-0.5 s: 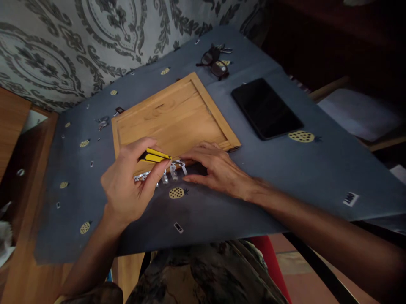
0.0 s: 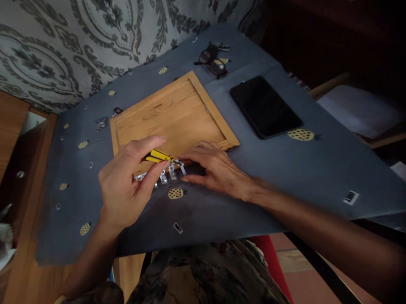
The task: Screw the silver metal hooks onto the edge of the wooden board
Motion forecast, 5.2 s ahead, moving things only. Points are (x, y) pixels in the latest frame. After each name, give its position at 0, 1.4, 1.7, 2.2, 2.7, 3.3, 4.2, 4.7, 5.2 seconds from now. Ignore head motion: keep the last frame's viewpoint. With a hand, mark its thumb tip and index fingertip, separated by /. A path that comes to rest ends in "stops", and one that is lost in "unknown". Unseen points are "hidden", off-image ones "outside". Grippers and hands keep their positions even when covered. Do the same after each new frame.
yellow and black screwdriver: (162, 157) (163, 153) (147, 154) (156, 158) (160, 157) (161, 156) (158, 159) (157, 159) (154, 160)
left hand: (166, 161)/(167, 140) (167, 157)/(165, 132) (152, 155)/(138, 127) (161, 160)/(151, 134) (164, 160)/(157, 137) (166, 158)/(165, 136) (160, 162)/(153, 138) (160, 163)/(158, 140) (158, 164)/(151, 141)

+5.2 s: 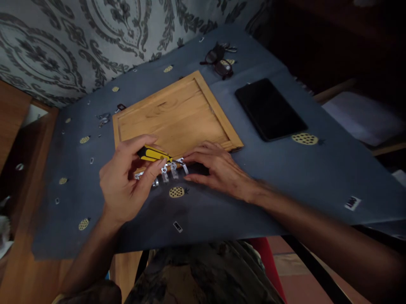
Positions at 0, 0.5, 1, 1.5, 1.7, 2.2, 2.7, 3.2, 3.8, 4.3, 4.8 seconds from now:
yellow and black screwdriver: (159, 157) (162, 155) (166, 150) (170, 149) (171, 149) (157, 152) (151, 155) (155, 155) (161, 151) stops
left hand: (162, 161)/(158, 138) (168, 159)/(166, 137) (174, 156)/(174, 131) (176, 153)/(184, 131) (175, 154)/(187, 128) (159, 154)/(156, 126) (154, 159)/(149, 133) (158, 159)/(155, 134) (166, 155)/(170, 134) (161, 154)/(163, 128) (163, 156)/(166, 132)

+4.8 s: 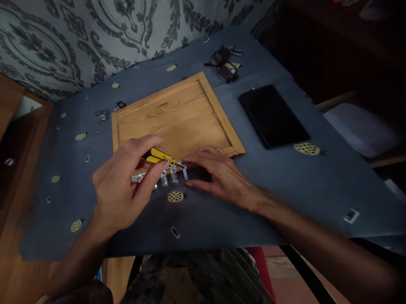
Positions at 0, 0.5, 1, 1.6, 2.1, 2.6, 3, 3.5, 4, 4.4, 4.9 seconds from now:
yellow and black screwdriver: (163, 157) (166, 154) (170, 151) (172, 149) (175, 150) (158, 158) (162, 161) (168, 163) (169, 163) (165, 155) (170, 155)
left hand: (165, 161)/(171, 137) (176, 160)/(173, 139) (173, 158)/(185, 130) (177, 153)/(193, 129) (180, 155)/(201, 137) (155, 157)/(171, 140) (158, 163)/(175, 150) (158, 165)/(174, 153) (162, 166)/(178, 154) (166, 159)/(183, 142) (180, 153)/(185, 138)

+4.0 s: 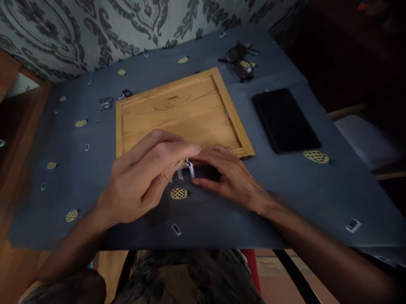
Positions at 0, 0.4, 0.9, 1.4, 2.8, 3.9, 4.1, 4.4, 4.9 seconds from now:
yellow and black screwdriver: (186, 159) (183, 150) (188, 150) (191, 153) (187, 152) (186, 148) (186, 147) (189, 146) (175, 141)
left hand: (176, 162)/(198, 150) (182, 154)/(208, 136) (198, 149)/(209, 133) (194, 149)/(215, 138) (190, 153)/(210, 141) (190, 156)/(202, 119) (192, 155)/(201, 134) (191, 152)/(206, 127) (177, 145)/(190, 106)

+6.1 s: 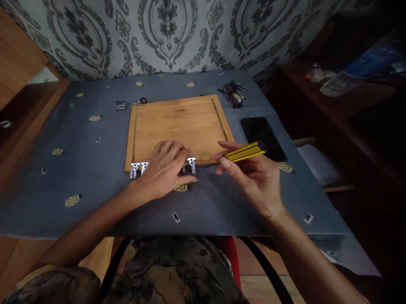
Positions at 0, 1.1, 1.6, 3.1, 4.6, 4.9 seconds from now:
yellow and black screwdriver: (236, 156) (221, 146) (220, 146) (207, 146) (209, 146) (212, 147)
left hand: (194, 178)/(189, 155) (193, 175)/(190, 162) (193, 174)/(191, 161) (194, 175)/(187, 163) stops
right hand: (216, 160)/(216, 152) (206, 149)/(202, 146) (204, 151)/(201, 150) (196, 149)/(197, 148) (195, 154)/(197, 151) (197, 154)/(201, 153)

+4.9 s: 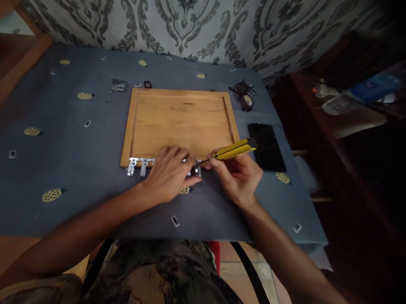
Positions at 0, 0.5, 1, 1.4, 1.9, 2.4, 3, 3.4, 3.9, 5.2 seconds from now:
yellow and black screwdriver: (228, 153) (233, 149) (230, 151) (231, 151) (228, 156) (243, 155) (236, 152) (233, 154) (230, 154) (234, 151)
right hand: (210, 158)/(213, 157) (213, 155)/(216, 152) (210, 159)/(213, 155) (213, 158)/(211, 160) (208, 162)/(210, 162) (219, 156)/(219, 157) (216, 155)/(216, 156) (209, 159)/(212, 158) (210, 162)/(211, 158) (217, 156)/(219, 151)

